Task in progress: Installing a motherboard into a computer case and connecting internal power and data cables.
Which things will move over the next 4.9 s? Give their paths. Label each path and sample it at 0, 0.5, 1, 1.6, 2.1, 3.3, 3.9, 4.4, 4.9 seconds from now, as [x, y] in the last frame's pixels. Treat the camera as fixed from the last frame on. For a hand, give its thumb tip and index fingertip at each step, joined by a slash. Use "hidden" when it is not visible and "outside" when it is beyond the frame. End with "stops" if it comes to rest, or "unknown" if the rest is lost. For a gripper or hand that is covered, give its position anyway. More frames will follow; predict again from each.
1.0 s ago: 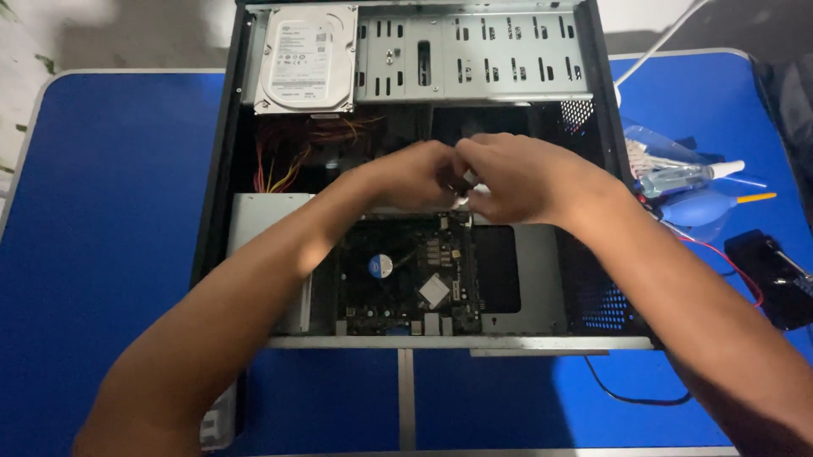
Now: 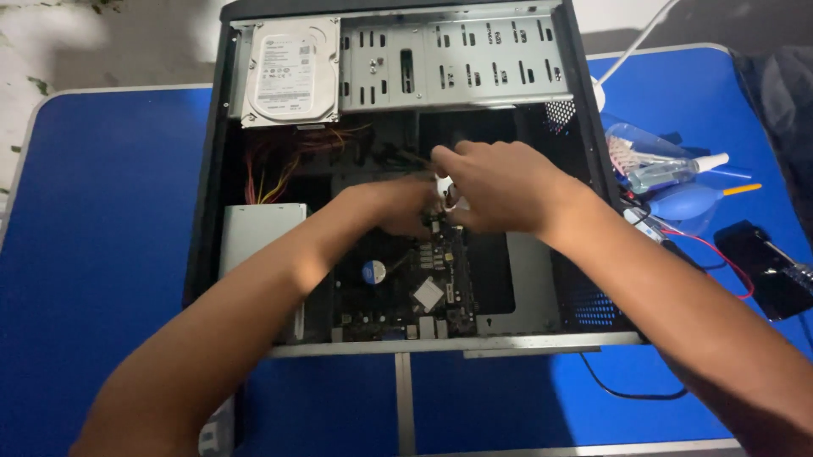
white power connector with cable: [445, 188] [442, 184] [447, 179] [449, 183] [443, 185] [454, 177] [460, 176] [457, 180] [452, 183]
left hand: [437, 236]/[437, 218] [429, 236]/[439, 215] [430, 237]/[434, 219] [444, 238]/[449, 214] [449, 225]/[446, 212] [448, 203]/[448, 206] [446, 212]/[444, 211] [445, 215]/[444, 209] [439, 209]/[441, 208]
right hand: [454, 200]/[452, 179] [442, 196]/[459, 187] [442, 191]/[470, 186] [457, 202]/[464, 199] [448, 195]/[457, 195] [458, 190]/[474, 188] [471, 181]/[485, 173] [462, 195]/[474, 195] [450, 195]/[463, 196]

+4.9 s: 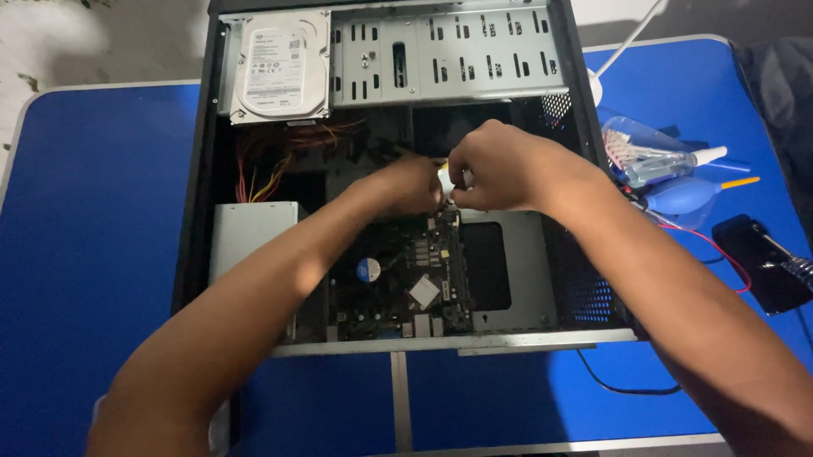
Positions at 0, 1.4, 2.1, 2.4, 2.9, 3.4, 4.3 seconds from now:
left hand: [434, 207]/[437, 205] [432, 238]/[438, 214] [431, 234]/[444, 210] [433, 234]/[445, 210] [431, 237]/[437, 215] [433, 238]/[441, 206] [432, 242]/[421, 218]
right hand: [444, 192]/[457, 193] [449, 200]/[460, 197] [452, 203]/[454, 194] [454, 205]/[458, 198] [450, 200]/[463, 194] [452, 193]/[471, 191] [448, 206]/[452, 202]

